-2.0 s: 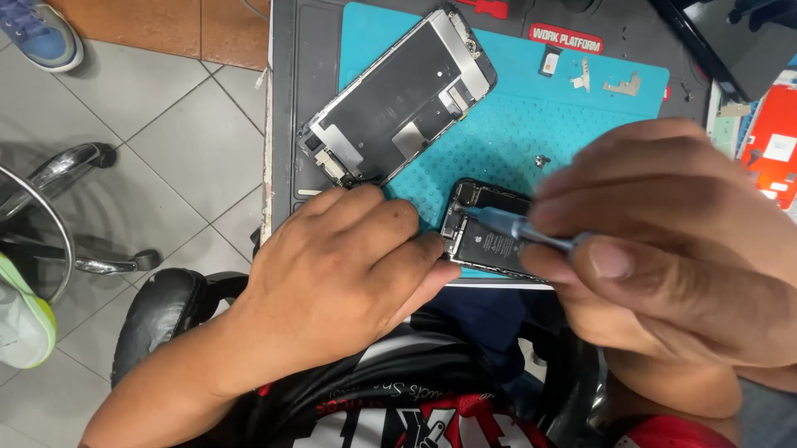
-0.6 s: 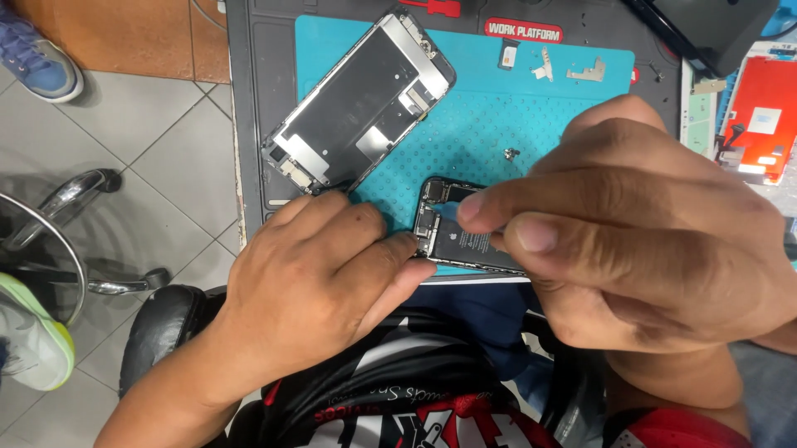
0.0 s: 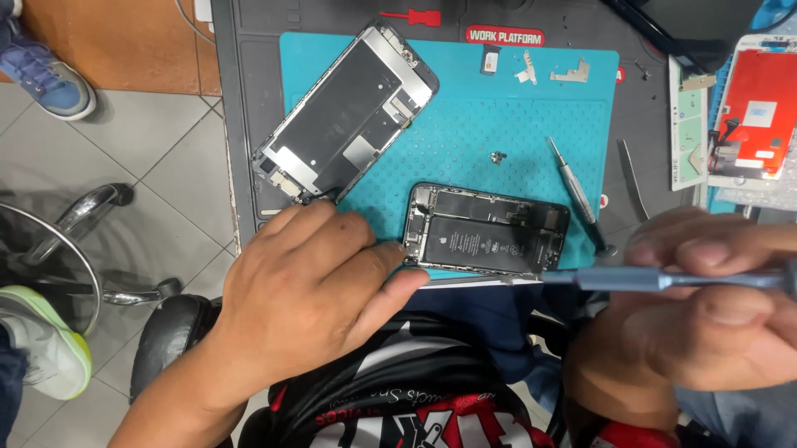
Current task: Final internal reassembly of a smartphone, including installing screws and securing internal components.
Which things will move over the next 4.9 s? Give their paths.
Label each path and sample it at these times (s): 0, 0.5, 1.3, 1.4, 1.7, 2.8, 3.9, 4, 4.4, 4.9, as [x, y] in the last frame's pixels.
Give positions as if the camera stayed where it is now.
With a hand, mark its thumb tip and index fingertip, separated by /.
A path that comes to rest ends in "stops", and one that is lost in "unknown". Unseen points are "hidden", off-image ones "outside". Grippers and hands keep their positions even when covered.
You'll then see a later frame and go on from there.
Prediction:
blue precision screwdriver: [648, 279] [606, 305] [498, 322] [489, 325] [572, 206] [462, 262] [489, 292] [491, 266] [477, 256] [463, 249]
opened phone body with battery: [486, 230] [490, 230] [490, 230] [490, 230] [490, 230] [490, 230] [490, 230] [490, 230] [448, 228] [433, 233]
tiny metal bracket: [498, 157] [498, 157] [498, 157] [498, 157] [498, 157] hidden [443, 247] [447, 235] [431, 215] [426, 215]
left hand: [423, 277]/[388, 258] [431, 301]/[403, 269] [458, 322]/[447, 306] [467, 328]/[453, 310] [465, 318]/[440, 276] [431, 275]/[418, 256] [414, 269]/[412, 252] [408, 267]/[405, 256] [423, 221]/[416, 198] [426, 197]/[397, 222]
right hand: [734, 295]/[706, 289] [668, 309]/[730, 288] [520, 344]/[515, 314] [508, 348]/[502, 318] [579, 233]/[564, 196] [456, 265]/[443, 253] [449, 269]/[457, 240] [459, 248]/[462, 230] [448, 241]/[458, 221] [433, 238]/[443, 219]

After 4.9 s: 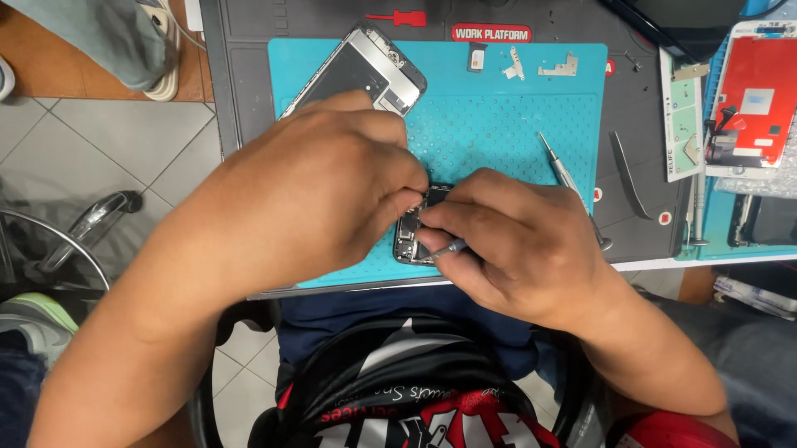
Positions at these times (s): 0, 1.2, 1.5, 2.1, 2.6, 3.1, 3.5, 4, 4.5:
blue precision screwdriver: [453, 246] [591, 264] [620, 286] [522, 278] [506, 273] [502, 272] [500, 274] [507, 272] [500, 272]
opened phone body with battery: [423, 231] [482, 221] [480, 221] [466, 212] [467, 205] stops
tiny metal bracket: [417, 214] [410, 204] [412, 201] [411, 200] [415, 198] stops
left hand: [416, 196]/[389, 222] [415, 250]/[399, 228] [411, 244]/[405, 216] [416, 242]/[409, 213] stops
right hand: [424, 236]/[433, 217] [627, 283]/[603, 267] [543, 285]/[539, 242] [469, 262]/[469, 243] [459, 256]/[457, 235] [459, 255]/[454, 237] [459, 253]/[450, 236] [469, 256]/[457, 238] [464, 256]/[448, 235]

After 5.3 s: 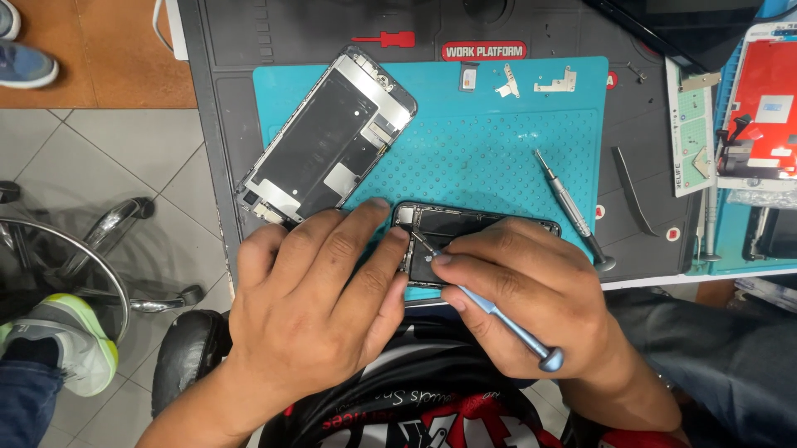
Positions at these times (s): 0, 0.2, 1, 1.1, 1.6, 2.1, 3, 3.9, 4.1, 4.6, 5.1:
blue precision screwdriver: [489, 307] [491, 308] [501, 311] [498, 310] [496, 307] [494, 306] [502, 309] [500, 300] stops
left hand: [404, 273]/[396, 235] [404, 274]/[399, 235] [403, 272]/[398, 233] [403, 272]/[398, 233] [403, 272]/[399, 235] [403, 279]/[395, 253] [400, 279]/[396, 232] [402, 281]/[403, 234] [403, 278]/[404, 241] [402, 277]/[402, 235] [396, 275]/[400, 242]
right hand: [451, 290]/[440, 269] [454, 293]/[441, 268] [461, 296]/[450, 272] [458, 295]/[447, 270] [455, 293]/[444, 268] [453, 290]/[442, 269] [457, 299]/[448, 271] [456, 287]/[452, 260] stops

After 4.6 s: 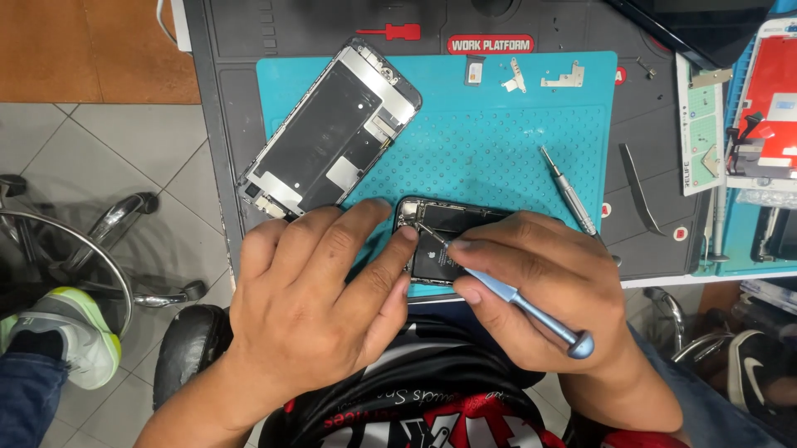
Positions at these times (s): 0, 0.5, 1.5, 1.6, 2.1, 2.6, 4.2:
blue precision screwdriver: [508, 294] [509, 293] [518, 302] [521, 299] [579, 289] [516, 263] [488, 231]
opened phone body with battery: [461, 228] [462, 227] [462, 235] [461, 236] [463, 248] [458, 248] [456, 256]
left hand: [405, 272]/[405, 230] [398, 270]/[403, 236] [389, 271]/[392, 252] [385, 276]/[386, 262] [394, 282]/[391, 251] [399, 276]/[398, 237] [376, 285]/[383, 271]
right hand: [461, 284]/[459, 255] [463, 278]/[460, 254] [467, 293]/[464, 265] [472, 292]/[488, 259] [537, 303]/[533, 252] [479, 269]/[510, 249] [567, 194]/[461, 207]

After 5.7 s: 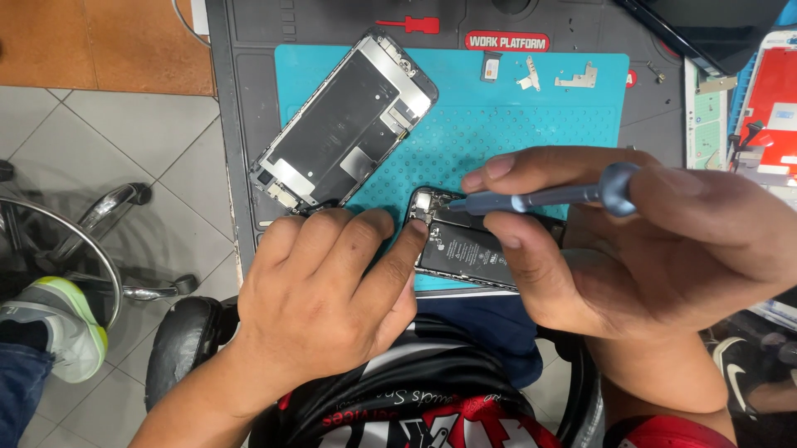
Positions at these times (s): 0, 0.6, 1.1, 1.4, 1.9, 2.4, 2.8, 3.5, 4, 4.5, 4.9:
blue precision screwdriver: [536, 199] [525, 199] [517, 207] [493, 211] [486, 233] [466, 245] [465, 226] [477, 223] [476, 230] [479, 214] [482, 212]
opened phone body with battery: [477, 241] [477, 238] [471, 239] [460, 238] [447, 240] [451, 247] [456, 244] [464, 243] [462, 240] [451, 237] [455, 241]
left hand: [402, 259]/[415, 225] [405, 258]/[418, 222] [399, 259]/[422, 221] [414, 273]/[408, 246] [419, 275]/[403, 246] [418, 272]/[401, 245] [418, 273]/[401, 244] [420, 276]/[405, 244] [425, 277]/[408, 244] stops
right hand: [614, 188]/[524, 191] [617, 178]/[509, 187] [584, 206]/[504, 193] [479, 239]/[520, 202] [488, 241]/[465, 212] [464, 266]/[486, 253] [467, 230]/[523, 226] [492, 241]/[524, 214] [485, 252]/[559, 248] [474, 244]/[530, 219] [468, 229]/[538, 216]

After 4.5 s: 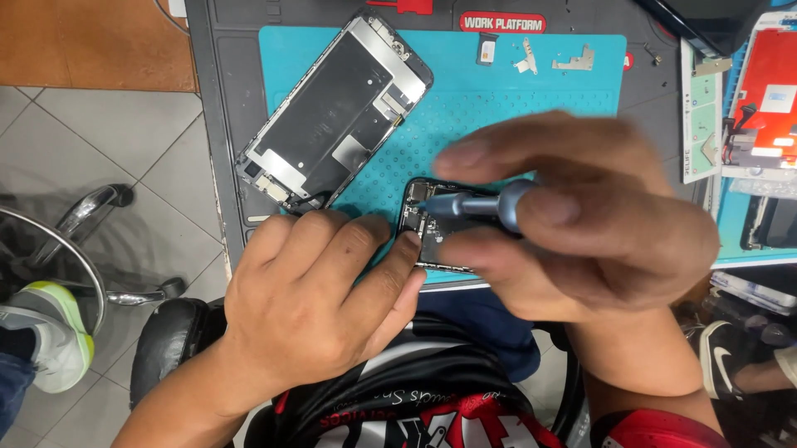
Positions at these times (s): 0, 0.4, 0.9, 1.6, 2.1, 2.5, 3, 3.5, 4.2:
blue precision screwdriver: [479, 205] [483, 203] [496, 200] [496, 188] [492, 190] [486, 195] [481, 205] [486, 210] [629, 304]
opened phone body with battery: [448, 231] [452, 235] [465, 234] [461, 233] [462, 232] [458, 231] [457, 232] [460, 232] [479, 232]
left hand: [425, 270]/[407, 238] [424, 268]/[407, 239] [423, 267]/[407, 239] [418, 273]/[402, 240] [418, 271]/[400, 242] [419, 273]/[403, 240] [414, 274]/[382, 264] [409, 270]/[378, 265] [416, 276]/[386, 252]
right hand: [474, 237]/[536, 209] [467, 221]/[544, 206] [512, 211]/[571, 192] [514, 187]/[588, 180] [510, 192]/[594, 179] [496, 200]/[569, 177] [484, 218]/[567, 198] [494, 221]/[585, 198] [618, 300]/[578, 268]

